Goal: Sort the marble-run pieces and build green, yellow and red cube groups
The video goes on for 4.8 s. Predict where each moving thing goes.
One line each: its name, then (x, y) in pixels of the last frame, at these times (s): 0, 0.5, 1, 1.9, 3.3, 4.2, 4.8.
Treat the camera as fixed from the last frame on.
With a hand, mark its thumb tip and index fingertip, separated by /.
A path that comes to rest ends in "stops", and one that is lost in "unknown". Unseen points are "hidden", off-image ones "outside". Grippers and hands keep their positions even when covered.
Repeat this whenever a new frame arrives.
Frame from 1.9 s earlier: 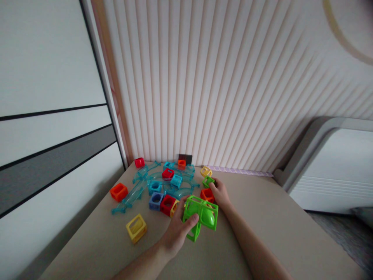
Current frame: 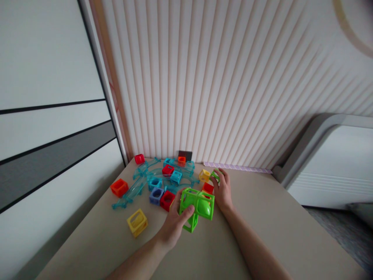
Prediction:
green multi-cube assembly: (196, 206) (188, 196) (180, 189) (186, 192) (192, 193) (189, 200) (192, 198)
green cube: (215, 177) (221, 177) (197, 205) (196, 203) (201, 203) (200, 208) (201, 209)
left hand: (193, 204)/(191, 191) (183, 197)/(184, 187) (185, 195)/(179, 179) (191, 199)/(180, 183) (177, 189)/(185, 185) (177, 193)/(195, 196) (176, 190)/(193, 196)
right hand: (213, 176)/(213, 171) (223, 177)/(222, 170) (203, 205)/(204, 182) (200, 199)/(199, 183) (206, 192)/(197, 194) (209, 194)/(195, 185) (211, 197)/(197, 187)

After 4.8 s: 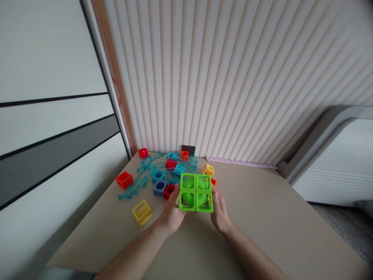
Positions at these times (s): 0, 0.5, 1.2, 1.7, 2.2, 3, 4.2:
green multi-cube assembly: (195, 191) (193, 188) (193, 189) (196, 186) (196, 185) (197, 183) (196, 181)
green cube: (204, 201) (201, 199) (201, 200) (203, 197) (204, 196) (204, 195) (203, 192)
left hand: (179, 183)/(196, 189) (189, 189)/(188, 181) (189, 188)/(192, 182) (193, 190)/(192, 181) (192, 190)/(190, 178) (189, 188)/(190, 178) (181, 183)/(186, 178)
right hand: (214, 191)/(200, 180) (204, 189)/(199, 180) (203, 191)/(201, 180) (207, 187)/(204, 176) (207, 188)/(199, 178) (207, 187)/(199, 177) (203, 187)/(199, 178)

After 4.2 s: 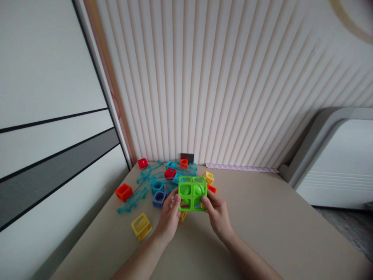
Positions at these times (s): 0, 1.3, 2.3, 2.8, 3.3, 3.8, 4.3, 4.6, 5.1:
green multi-cube assembly: (192, 191) (275, 178) (270, 172) stops
green cube: (199, 203) (280, 181) (275, 175) stops
left hand: (179, 194)/(185, 188) (198, 218)/(201, 225) (195, 213)/(198, 226) (202, 209)/(203, 212) (192, 206)/(197, 205) (194, 210)/(199, 210) (195, 211)/(199, 210) (194, 211)/(199, 208) (195, 215)/(204, 203)
right hand: (201, 197)/(197, 188) (263, 180)/(293, 177) (259, 180)/(282, 175) (222, 182)/(220, 174) (205, 196)/(201, 190) (210, 191)/(210, 184) (217, 188)/(213, 186) stops

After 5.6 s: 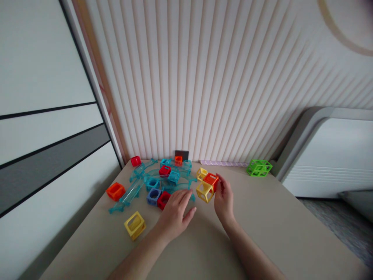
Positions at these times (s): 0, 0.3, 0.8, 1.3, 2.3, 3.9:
orange cube: (212, 182) (203, 190) (202, 185) (196, 191) (202, 188) (203, 187)
yellow cube: (205, 191) (197, 205) (190, 189) (185, 192) (174, 185) (170, 188)
left hand: (193, 207)/(194, 189) (197, 213)/(194, 191) (182, 198)/(188, 186) (182, 196)/(185, 185) (171, 185)/(169, 176) (168, 188)/(168, 181)
right hand: (218, 181)/(215, 175) (206, 189)/(203, 183) (205, 191)/(204, 184) (200, 188)/(199, 184) (201, 192)/(203, 185) (183, 211)/(177, 207)

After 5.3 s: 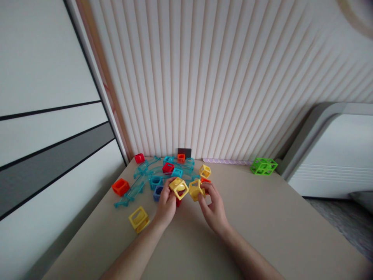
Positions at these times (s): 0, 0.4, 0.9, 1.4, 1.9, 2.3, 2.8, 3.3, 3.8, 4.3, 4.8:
yellow cube: (179, 188) (179, 191) (187, 198) (183, 194) (187, 199) (190, 202) (189, 201) (193, 203) (195, 200) (192, 204) (193, 204)
yellow cube: (196, 190) (202, 186) (203, 184) (202, 187) (203, 186) (202, 186) (200, 186) (204, 186) (207, 185) (203, 187) (203, 186)
yellow cube: (139, 219) (139, 219) (139, 219) (139, 219) (139, 219) (139, 219) (139, 219) (139, 219) (140, 220) (169, 189) (188, 189)
left hand: (179, 188)/(177, 180) (180, 188)/(177, 179) (188, 200)/(190, 185) (186, 194)/(185, 184) (189, 201)/(190, 188) (190, 204)/(193, 191) (191, 202)/(194, 190) (189, 202)/(189, 189) (143, 227)/(138, 210) (169, 189)/(166, 181) (186, 187)/(186, 182)
right hand: (200, 192)/(198, 189) (206, 185)/(202, 183) (208, 185)/(205, 183) (205, 188)/(203, 186) (207, 186)/(204, 184) (206, 187)/(203, 185) (198, 195)/(199, 183) (200, 195)/(202, 184) (201, 192)/(204, 182) (197, 196)/(200, 185) (197, 195)/(200, 183)

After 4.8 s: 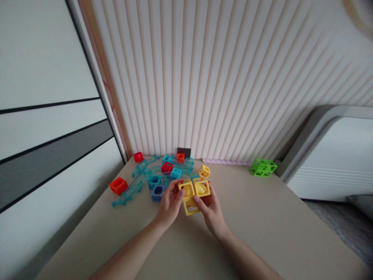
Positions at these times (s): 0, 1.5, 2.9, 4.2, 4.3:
yellow cube: (191, 205) (188, 207) (189, 206) (185, 189) (185, 189)
yellow cube: (186, 190) (186, 190) (190, 190) (198, 203) (198, 204)
left hand: (185, 188)/(184, 182) (184, 193)/(183, 178) (186, 195)/(189, 179) (187, 206)/(192, 202) (186, 206)/(193, 202)
right hand: (196, 196)/(199, 184) (196, 197)/(199, 188) (199, 201)/(204, 184) (197, 209)/(202, 184) (196, 209)/(202, 184)

